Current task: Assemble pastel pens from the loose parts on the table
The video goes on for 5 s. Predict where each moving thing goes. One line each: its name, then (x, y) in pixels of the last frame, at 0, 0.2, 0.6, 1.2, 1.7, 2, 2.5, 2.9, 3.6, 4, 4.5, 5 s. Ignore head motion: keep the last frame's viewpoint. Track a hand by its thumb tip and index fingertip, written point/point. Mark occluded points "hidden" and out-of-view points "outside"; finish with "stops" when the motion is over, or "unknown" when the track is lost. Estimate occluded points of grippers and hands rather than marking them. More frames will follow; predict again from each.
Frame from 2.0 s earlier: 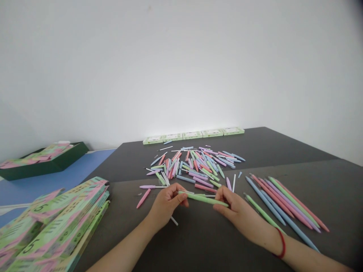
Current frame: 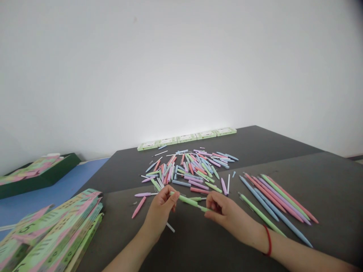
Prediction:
green pen upper barrel with clip: (184, 199) (186, 199) (172, 190) (178, 207) (177, 201) (180, 202) (201, 211) (203, 209) (203, 237) (205, 239) (207, 229) (208, 226)
green pen tip section: (209, 211) (215, 214) hidden hidden hidden hidden hidden hidden (218, 222) (218, 224) (219, 223) (222, 222)
white ink refill: (199, 206) (204, 208) (206, 203) (207, 200) (206, 202) (206, 200) (216, 197) (215, 202) (209, 217) (209, 220) (210, 219) (215, 216)
left hand: (182, 193)/(177, 202) (179, 191)/(176, 200) (168, 184)/(165, 192) (174, 199)/(176, 202) (174, 197)/(176, 198) (178, 197)/(180, 199) (196, 220)/(193, 217) (188, 214)/(188, 216) (201, 210)/(198, 212) (196, 209)/(197, 211) (196, 214)/(199, 218) (174, 197)/(176, 200)
right hand: (208, 214)/(209, 212) (208, 215)/(206, 214) (208, 206)/(206, 212) (211, 204)/(207, 209) (208, 205)/(207, 211) (208, 206)/(203, 209) (207, 201)/(202, 206) (208, 210)/(204, 210) (200, 232)/(208, 235) (200, 229)/(200, 235) (198, 230)/(207, 235) (201, 227)/(197, 226)

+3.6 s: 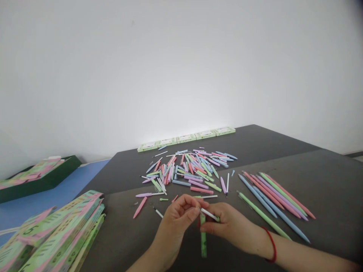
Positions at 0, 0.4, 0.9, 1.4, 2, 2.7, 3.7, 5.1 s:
green pen upper barrel with clip: (203, 234) (205, 236) (207, 227) (208, 224) (206, 222) (205, 225) (204, 222) (209, 219)
small green pen plunger: (164, 199) (164, 199) (164, 199) hidden hidden (197, 214) (193, 213) hidden
left hand: (201, 208)/(198, 211) (196, 207)/(196, 209) (196, 213)/(199, 216) (175, 197)/(177, 199) (175, 198)/(175, 200) (192, 217)/(193, 219) (192, 217)/(197, 219) (208, 226)/(210, 219)
right hand: (200, 230)/(208, 232) (201, 227)/(201, 232) (199, 228)/(207, 233) (201, 225)/(197, 224) (200, 226)/(196, 225) (199, 229)/(206, 233) (199, 227)/(204, 232) (209, 228)/(202, 224)

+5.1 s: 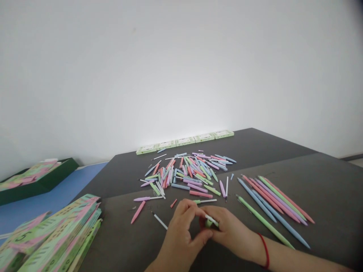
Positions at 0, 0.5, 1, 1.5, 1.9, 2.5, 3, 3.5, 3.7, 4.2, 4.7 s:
green pen upper barrel with clip: (209, 224) (181, 214) (191, 221) (181, 216) (177, 218) stops
green pen tip section: (217, 224) (220, 216) (203, 214) (194, 211) (186, 222) stops
white ink refill: (211, 219) (216, 205) (213, 200) (214, 195) (219, 223) (230, 219) (217, 223) (205, 232) (204, 238) (205, 242) (201, 237)
left hand: (208, 231)/(209, 223) (183, 207)/(186, 211) (214, 232)/(202, 220) (196, 216)/(195, 216) (187, 223)/(184, 221) (188, 224)/(184, 224) (190, 223)/(184, 220) (191, 228)/(185, 221) (190, 225)/(184, 223) (191, 227)/(186, 224) (188, 224)/(185, 222)
right hand: (209, 233)/(202, 230) (207, 216)/(197, 201) (206, 200)/(190, 191) (209, 199)/(203, 202) (220, 225)/(215, 233) (230, 222)/(224, 233) (216, 228)/(212, 238) (200, 233)/(198, 236) (199, 255)/(192, 231) (206, 251)/(203, 253) (210, 261)/(205, 259)

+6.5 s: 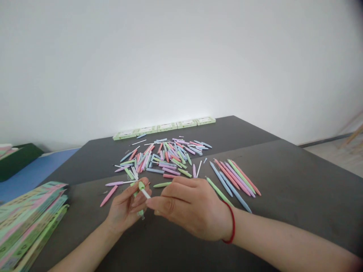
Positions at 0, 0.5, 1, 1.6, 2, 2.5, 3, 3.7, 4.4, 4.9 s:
green pen upper barrel with clip: (138, 206) (139, 203) (140, 203) (143, 203) (143, 203) (143, 202) (136, 198) (145, 204) (144, 203) (143, 198)
green pen tip section: (141, 186) (144, 188) (145, 188) (147, 188) (147, 189) (149, 188) (148, 186) (152, 184) (145, 182) (140, 180)
white ink refill: (147, 195) (153, 200) (154, 198) (155, 198) (156, 198) (159, 194) (166, 188) (165, 188) (162, 185) (158, 182)
right hand: (158, 215)/(148, 207) (157, 205)/(152, 199) (154, 204)/(152, 199) (153, 204)/(151, 199) (154, 203)/(154, 200) (157, 199)/(158, 198) (168, 189)/(171, 192) (167, 190)/(170, 192) (168, 194)/(168, 188) (150, 205)/(149, 212)

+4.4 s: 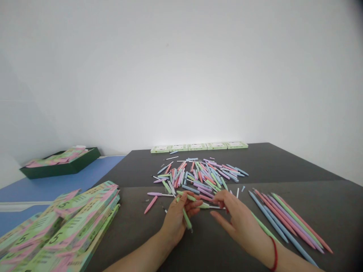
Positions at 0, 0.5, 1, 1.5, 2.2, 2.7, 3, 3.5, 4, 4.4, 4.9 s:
green pen upper barrel with clip: (186, 218) (185, 212) (207, 202) (209, 202) (206, 207) (206, 210) (206, 207) (210, 208) (206, 209) (206, 208) (215, 218)
green pen tip section: (187, 196) (185, 193) (177, 190) (177, 189) (185, 195) (186, 196) (186, 196) (188, 197) (188, 199) (189, 198) (192, 201)
white ink refill: (203, 203) (202, 199) (193, 196) (192, 195) hidden hidden hidden hidden hidden hidden hidden
left hand: (189, 192)/(193, 195) (187, 191)/(189, 193) (180, 187)/(184, 188) (178, 186)/(182, 188) (188, 194)/(193, 196) (189, 195)/(195, 196) (190, 195)/(195, 197) (190, 195)/(196, 198) (193, 198)/(198, 199) (193, 198)/(198, 199) (195, 199)/(200, 201)
right hand: (211, 215)/(210, 208) (189, 223)/(187, 229) (217, 211)/(207, 204) (218, 210)/(207, 201) (214, 214)/(208, 215) (212, 214)/(212, 222) (210, 207)/(215, 216) (211, 210)/(214, 218) (211, 210)/(213, 223) (210, 210)/(212, 222) (212, 208)/(211, 224)

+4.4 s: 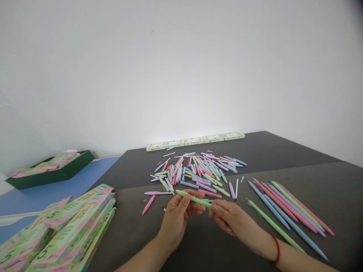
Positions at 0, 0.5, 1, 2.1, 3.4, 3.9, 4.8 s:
green pen upper barrel with clip: (206, 204) (215, 213) (212, 208) (207, 206) (217, 198) (241, 194) (243, 198)
green pen tip section: (187, 195) (191, 199) (189, 198) (188, 197) (193, 199) (246, 229) (245, 230)
right hand: (210, 206)/(212, 217) (211, 203)/(212, 220) (209, 209)/(212, 216) (210, 209)/(216, 216) (230, 194)/(214, 194) (235, 176)/(242, 190) (237, 178)/(246, 194)

